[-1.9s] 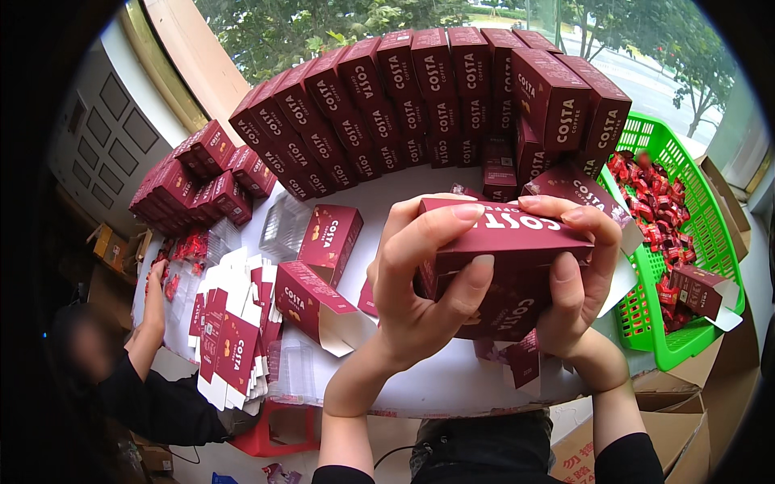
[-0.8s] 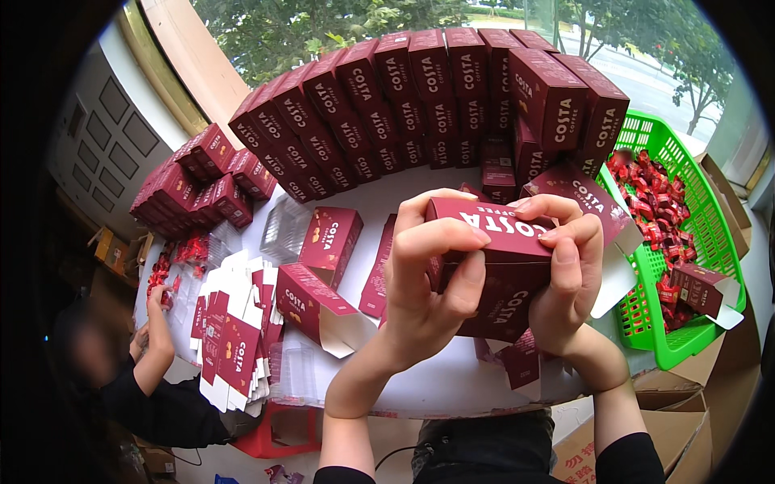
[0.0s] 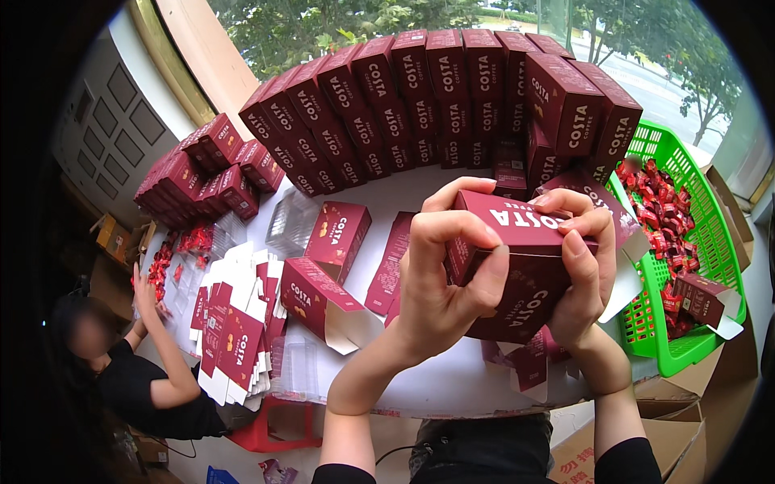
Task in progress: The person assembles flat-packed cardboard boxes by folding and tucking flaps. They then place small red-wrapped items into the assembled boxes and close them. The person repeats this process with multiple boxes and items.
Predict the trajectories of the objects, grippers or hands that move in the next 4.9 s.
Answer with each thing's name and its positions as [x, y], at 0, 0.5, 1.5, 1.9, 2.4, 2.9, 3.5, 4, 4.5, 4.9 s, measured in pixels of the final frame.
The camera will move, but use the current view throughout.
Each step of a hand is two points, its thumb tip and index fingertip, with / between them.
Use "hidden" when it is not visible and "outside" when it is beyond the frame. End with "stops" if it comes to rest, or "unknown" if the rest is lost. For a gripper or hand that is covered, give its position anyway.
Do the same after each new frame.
maroon Costa box: [511, 264] [500, 257] [491, 194] [450, 240] stops
maroon Costa box: [390, 266] [390, 266] [415, 245] [403, 209] [482, 158] [460, 174] [463, 213] [497, 237] [506, 264] [516, 258]
left hand: [518, 267]/[483, 225] [513, 257]/[465, 205] [427, 244]/[392, 248] [398, 205]/[373, 201] [476, 227]/[458, 214] [501, 235]/[438, 171] [495, 232]/[412, 184] [513, 255]/[469, 184] [443, 253]/[443, 196] [469, 280]/[482, 226]
right hand: [573, 236]/[561, 229] [518, 267]/[541, 207] [500, 224]/[550, 163] [498, 228]/[529, 177] [461, 302]/[481, 184] [510, 230]/[499, 183] [501, 256]/[514, 166] [535, 212]/[541, 139] [586, 248]/[544, 232] [572, 287]/[572, 216]

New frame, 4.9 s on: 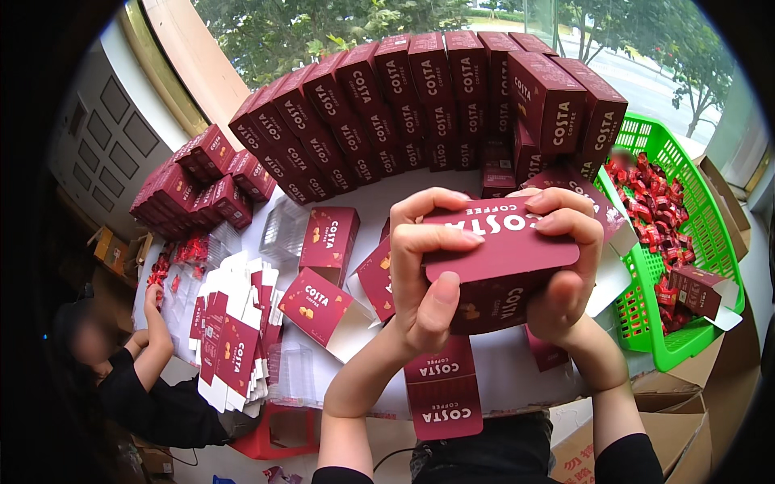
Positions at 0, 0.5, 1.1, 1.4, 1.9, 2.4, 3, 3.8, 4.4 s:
maroon Costa box: [378, 276] [378, 276] [378, 276] [378, 276] [378, 276] [378, 276] [378, 276] [378, 276] [391, 235]
maroon Costa box: [496, 260] [501, 264] [499, 264] [491, 266] [491, 266] [493, 267] [482, 257] [488, 257] [460, 253]
left hand: [449, 283]/[462, 228] [455, 255]/[442, 200] [471, 257]/[457, 222] [458, 258]/[459, 241] [460, 255]/[458, 234] [486, 276]/[456, 245] [441, 250]/[417, 232] [479, 253]/[449, 237] [403, 196]/[404, 183]
right hand: [555, 287]/[554, 215] [537, 262]/[576, 191] [530, 260]/[565, 220] [531, 262]/[556, 234] [535, 258]/[559, 229] [538, 259]/[545, 241] [527, 262]/[549, 189] [555, 241]/[554, 184] [485, 258]/[490, 199]

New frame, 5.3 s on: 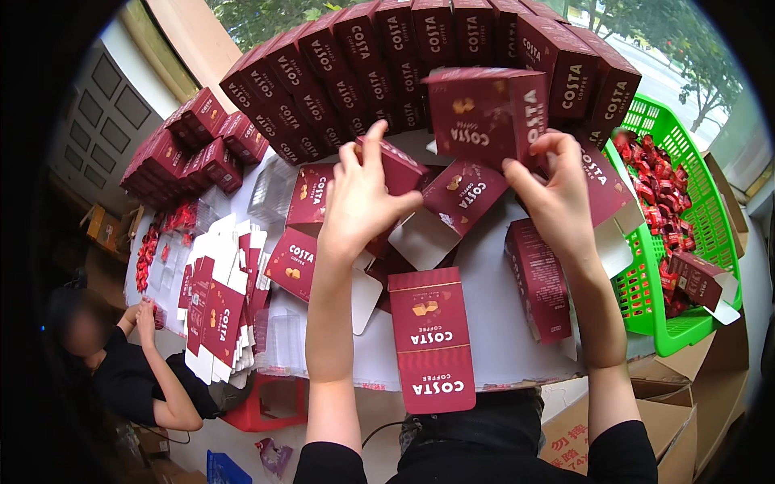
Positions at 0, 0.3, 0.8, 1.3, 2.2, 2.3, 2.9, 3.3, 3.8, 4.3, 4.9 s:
maroon Costa box: [395, 167] [373, 136] [400, 146] [378, 158] stops
maroon Costa box: [487, 115] [455, 130] stops
maroon Costa box with open lid: [431, 333] [431, 333] [431, 333] [431, 333] [416, 195] [379, 169] [300, 181] stops
clear plastic tray: [285, 338] [285, 338] [285, 338] [280, 339] [372, 367] [410, 354] [458, 316] [480, 296] [516, 353] [494, 286] [494, 286]
left hand: [408, 199]/[375, 124] [406, 160]/[354, 99] [413, 172]/[385, 156] [303, 338]/[279, 326] [392, 387]/[392, 386] [426, 382]/[430, 381] [452, 346]/[456, 336] [476, 336]/[510, 315] [445, 327]/[442, 312] [452, 349]/[439, 319] [443, 340]/[436, 321]
right hand: [501, 163]/[526, 148] [474, 183]/[494, 169] [495, 208]/[502, 197] [462, 419]/[444, 382] [440, 286]/[411, 263] [399, 255]/[368, 226] [583, 354]/[585, 344] [592, 333]/[599, 324] [505, 398]/[501, 388] [598, 368]/[605, 362] [619, 308]/[605, 238]

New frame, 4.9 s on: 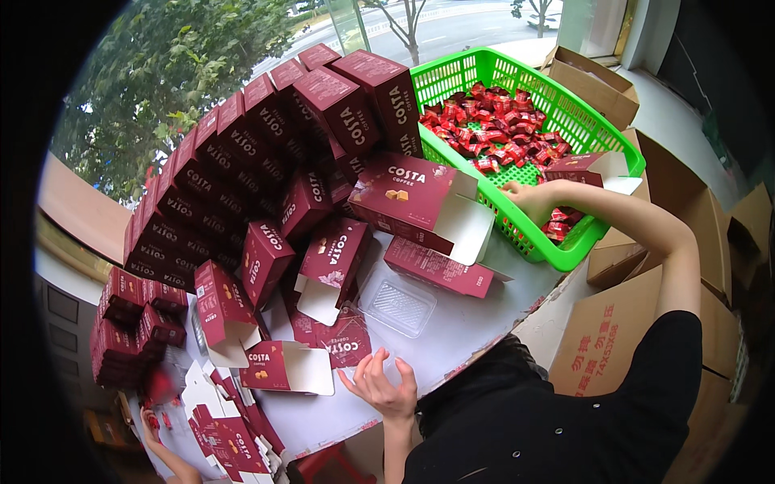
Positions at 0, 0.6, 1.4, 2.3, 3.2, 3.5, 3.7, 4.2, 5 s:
handful of red-wrapped candies: hidden hidden [513, 162] [354, 286] [373, 280] stops
red-wrapped candy: hidden hidden hidden hidden [325, 330] [334, 335] [332, 330] [324, 315] [401, 345]
red-wrapped candy: hidden hidden hidden hidden [397, 289] [381, 296] [371, 300] [374, 293] [414, 328]
left hand: [396, 361]/[380, 351] [427, 339]/[417, 323] [424, 356]/[407, 363] [427, 373]/[409, 390] [383, 363]/[364, 359] [333, 332]/[327, 304] [348, 332]/[343, 307] [343, 330]/[314, 310] [396, 349]/[396, 338]
right hand: [531, 242]/[484, 196] [517, 223]/[503, 210] [510, 187]/[498, 162] [364, 308]/[341, 275] [430, 315]/[396, 300] [394, 306]/[372, 292] [369, 304]/[375, 286] [401, 301]/[380, 287] [440, 326]/[420, 322]

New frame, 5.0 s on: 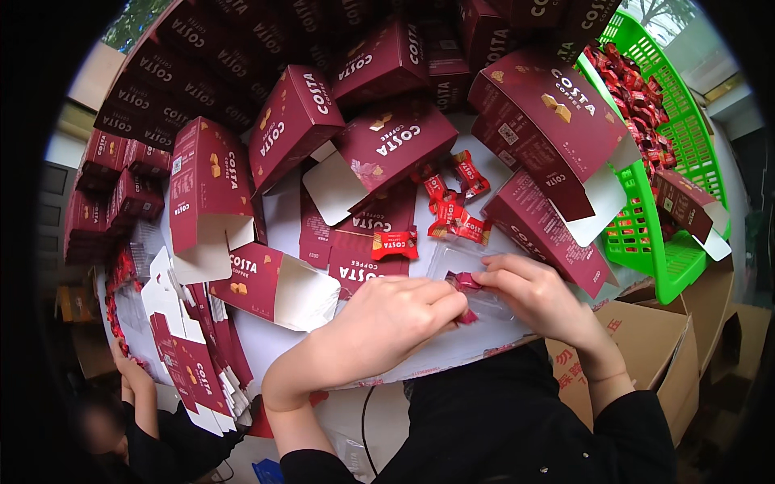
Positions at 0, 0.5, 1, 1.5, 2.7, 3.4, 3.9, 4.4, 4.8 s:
clear plastic tray: [466, 278] [466, 278] [466, 278] [458, 300] [454, 296] [451, 292] [452, 287] [456, 295] [461, 294]
red-wrapped candy: [464, 315] [468, 291] [467, 286] hidden hidden hidden hidden hidden hidden
red-wrapped candy: [465, 282] [466, 266] hidden hidden hidden hidden hidden hidden hidden
red-wrapped candy: [472, 229] [472, 229] [472, 229] [460, 224] [432, 284] [424, 285] [419, 285] [446, 296] hidden
red-wrapped candy: [444, 219] [444, 219] [444, 219] [444, 219] [430, 212] [428, 280] [431, 268] [438, 290] [438, 290]
left hand: [448, 314]/[454, 299] [448, 305]/[454, 288] [442, 312]/[453, 290] [448, 333]/[454, 309] [431, 330]/[450, 305] [432, 327]/[445, 304] [433, 327]/[445, 305] [421, 322]/[435, 302] [430, 321]/[438, 294]
right hand: [499, 292]/[481, 281] [500, 279]/[478, 265] [512, 273]/[489, 261] [472, 243]/[478, 229] [435, 228]/[452, 215] [459, 289]/[445, 272] [465, 286]/[452, 265] [664, 223]/[664, 190] [634, 213]/[625, 198]

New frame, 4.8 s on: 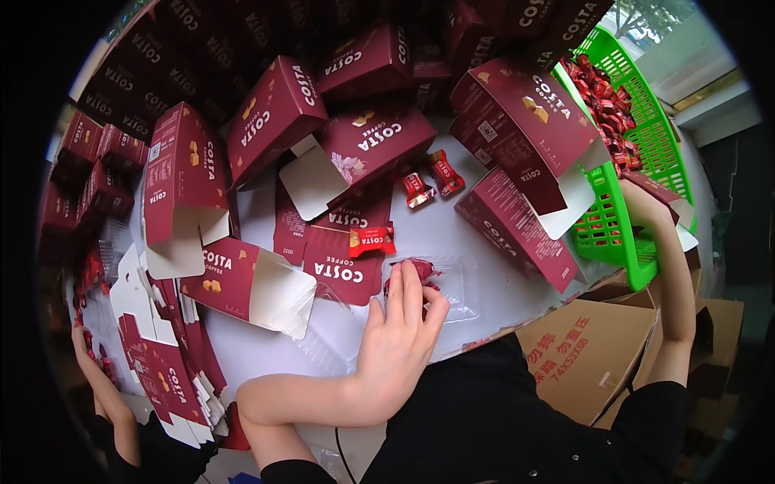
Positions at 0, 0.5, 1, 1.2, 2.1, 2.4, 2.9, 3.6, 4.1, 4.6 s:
red-wrapped candy: hidden hidden [486, 299] [445, 275] [432, 277] stops
red-wrapped candy: [415, 188] [415, 188] [415, 188] [415, 188] [425, 214] [428, 224] [448, 293] [447, 292] [447, 292] hidden
red-wrapped candy: [444, 173] [444, 173] [444, 173] [444, 173] [444, 173] [444, 173] [444, 173] [443, 218] [440, 258] [446, 285]
left hand: [408, 317]/[416, 289] [404, 320]/[416, 284] [408, 336]/[418, 304] stops
right hand: [602, 213]/[593, 199] [615, 183]/[605, 169] [517, 302]/[492, 271] [483, 301]/[459, 260] [421, 196]/[418, 186] [434, 248]/[436, 218] [466, 302]/[457, 282] [451, 187]/[448, 166] [465, 273]/[444, 247] [464, 315]/[456, 298]

